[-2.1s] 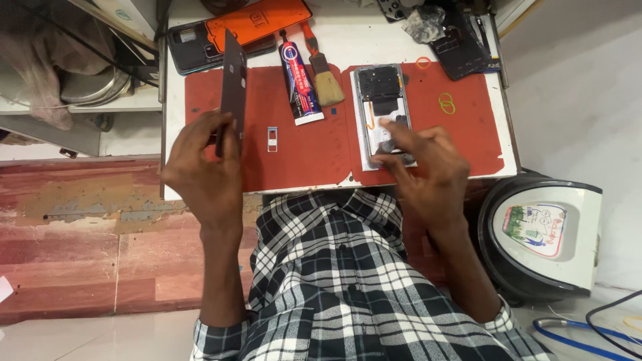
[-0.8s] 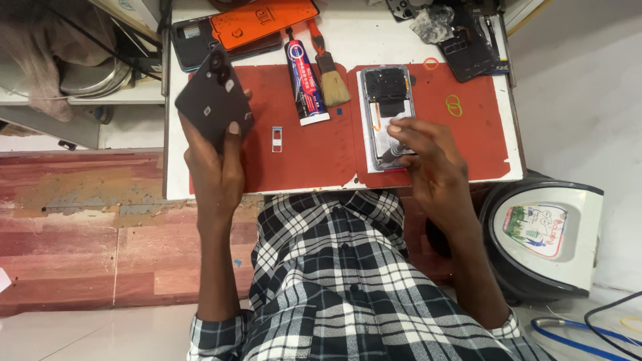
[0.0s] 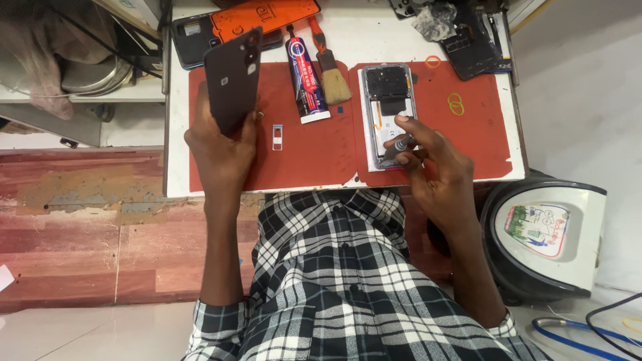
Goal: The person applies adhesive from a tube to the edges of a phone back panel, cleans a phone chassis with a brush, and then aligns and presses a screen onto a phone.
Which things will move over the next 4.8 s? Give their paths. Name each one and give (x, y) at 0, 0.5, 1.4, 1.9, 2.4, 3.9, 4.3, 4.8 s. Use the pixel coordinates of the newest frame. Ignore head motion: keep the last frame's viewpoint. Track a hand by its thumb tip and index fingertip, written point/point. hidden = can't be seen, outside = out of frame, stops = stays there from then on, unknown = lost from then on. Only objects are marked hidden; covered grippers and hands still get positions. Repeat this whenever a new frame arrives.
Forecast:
dark grey phone back panel: (234, 80) (207, 87) (168, 95) (198, 98) (223, 111) (318, 127) (345, 136) (337, 190)
red and blue adhesive tube: (307, 78) (307, 78) (307, 78) (321, 69) (325, 101) (432, 135) (428, 152) (404, 179)
silver precision screwdriver: (399, 146) (398, 150) (483, 99) (438, 130) stops
small black tube cap: (291, 30) (291, 30) (291, 30) (310, 24) (273, 56) (241, 123) stops
left hand: (253, 109)/(231, 85) (237, 106)/(212, 84) (229, 108)/(228, 113) (274, 128)/(248, 90) (223, 106)/(252, 89) (334, 148)/(318, 95) (325, 135)/(345, 105) (332, 149)/(350, 107)
right hand: (397, 153)/(401, 119) (387, 156)/(393, 125) (472, 105)/(489, 68) (313, 90)/(340, 59) (332, 116)/(345, 111) (502, 114)/(396, 98) (468, 143)/(405, 100) (444, 173)/(383, 130)

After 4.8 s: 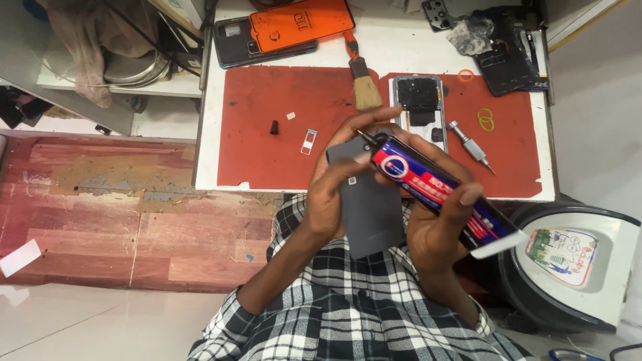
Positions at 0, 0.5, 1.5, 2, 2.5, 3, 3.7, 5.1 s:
dark grey phone back panel: (366, 199) (366, 188) (368, 184) (369, 183) (368, 184) (368, 185) (357, 168) (374, 158)
red and blue adhesive tube: (441, 194) (405, 206) (415, 195) (417, 191) (419, 186) (428, 182) (486, 182) (401, 208)
left hand: (365, 158)/(384, 119) (302, 129)/(395, 120) (307, 135)/(389, 116) (308, 137)/(390, 118) (305, 136)/(390, 111) (306, 135)/(391, 116) (276, 145)/(335, 87) (370, 123)/(412, 107)
right hand: (478, 191)/(416, 144) (421, 208)/(388, 160) (429, 198)/(405, 154) (433, 195)/(410, 153) (440, 191)/(418, 153) (450, 184)/(427, 147) (526, 186)/(486, 142) (408, 202)/(374, 168)

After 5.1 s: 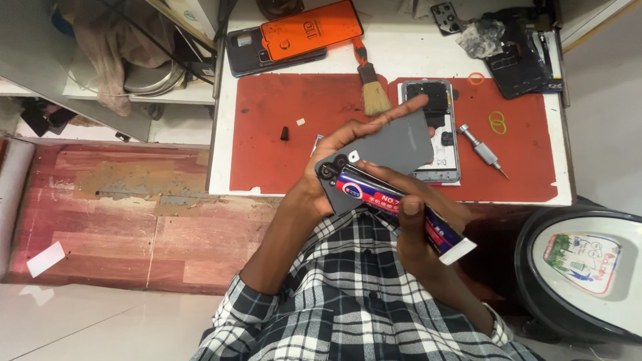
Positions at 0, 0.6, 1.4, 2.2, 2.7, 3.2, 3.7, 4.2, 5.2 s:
red and blue adhesive tube: (399, 208) (389, 208) (387, 207) (388, 207) (403, 195) (401, 194) (405, 197) (408, 191) (411, 186)
left hand: (371, 126)/(413, 109) (382, 124)/(423, 111) (377, 127)/(420, 110) (363, 118)/(400, 85) (361, 113)/(401, 85) (359, 110)/(403, 90) (356, 108)/(403, 92) (354, 110)/(400, 95) (351, 112)/(397, 97)
right hand: (407, 202)/(375, 170) (393, 205)/(368, 174) (394, 202)/(370, 170) (398, 199)/(374, 171) (412, 189)/(384, 161) (410, 190)/(386, 164) (419, 186)/(388, 163) (418, 182)/(392, 158) (428, 175)/(400, 153)

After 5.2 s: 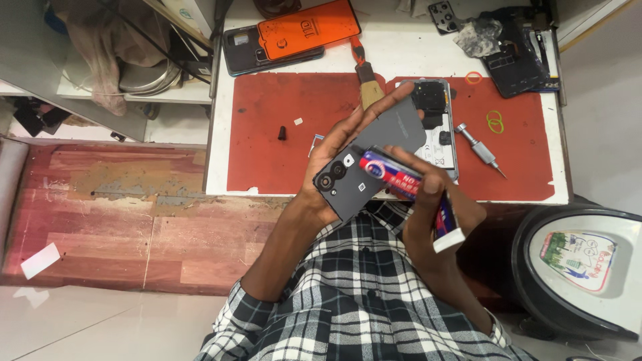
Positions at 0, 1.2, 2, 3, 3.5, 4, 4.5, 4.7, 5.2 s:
dark grey phone back panel: (369, 157) (372, 166) (371, 169) (369, 171) stops
red and blue adhesive tube: (413, 186) (438, 177) (441, 177) (453, 172) (450, 172) (451, 172) (454, 170) stops
left hand: (352, 111)/(398, 95) (361, 112)/(410, 102) (358, 117)/(408, 104) (358, 116)/(410, 102) (356, 117)/(408, 101) (357, 119)/(407, 104) stops
right hand: (431, 174)/(402, 152) (461, 168)/(423, 146) (463, 170)/(426, 148) (479, 160)/(444, 143) (470, 159)/(440, 143) (478, 155)/(445, 142) (478, 154)/(447, 140) (481, 150)/(452, 135) (483, 149)/(451, 137)

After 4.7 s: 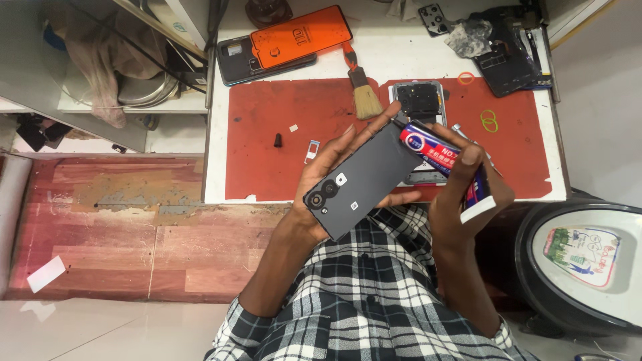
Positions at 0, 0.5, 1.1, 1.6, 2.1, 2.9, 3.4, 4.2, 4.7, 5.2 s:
dark grey phone back panel: (361, 178) (360, 176) (361, 177) (349, 163) (354, 172) (366, 178) stops
red and blue adhesive tube: (447, 160) (446, 164) (454, 156) (493, 153) (462, 174) (411, 180) (414, 179) (421, 177) (426, 177) (430, 172)
left hand: (346, 124)/(396, 108) (347, 124)/(398, 109) (345, 126)/(396, 109) (350, 153)/(329, 102) (338, 150)/(326, 98) (317, 150)/(357, 108) (319, 149)/(360, 110) (323, 151)/(362, 112) stops
right hand: (469, 148)/(442, 134) (471, 147)/(441, 136) (479, 140)/(450, 131) (524, 142)/(484, 124) (485, 161)/(443, 130) (412, 174)/(393, 139) (417, 169)/(396, 137) (425, 166)/(404, 136) (432, 166)/(410, 138) (436, 162)/(412, 134)

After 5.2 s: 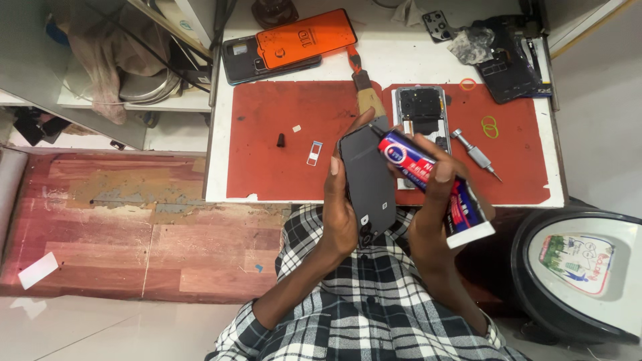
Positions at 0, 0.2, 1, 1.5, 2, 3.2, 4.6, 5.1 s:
dark grey phone back panel: (368, 183) (367, 182) (367, 182) (366, 181) (348, 163) (366, 161) (372, 167) (374, 164)
red and blue adhesive tube: (433, 178) (427, 180) (436, 176) (440, 171) (458, 165) (454, 181) (396, 215) (401, 214)
left hand: (329, 158)/(366, 119) (329, 159)/(364, 118) (329, 158)/(366, 117) (326, 159)/(363, 118) (296, 173)/(299, 108) (345, 136)/(383, 109) (355, 140)/(395, 119) (359, 139)/(398, 116)
right hand: (440, 167)/(416, 141) (438, 171)/(416, 145) (448, 161)/(427, 138) (448, 159)/(424, 136) (484, 167)/(439, 139) (478, 170)/(440, 155) (387, 203)/(373, 185) (394, 201)/(379, 184)

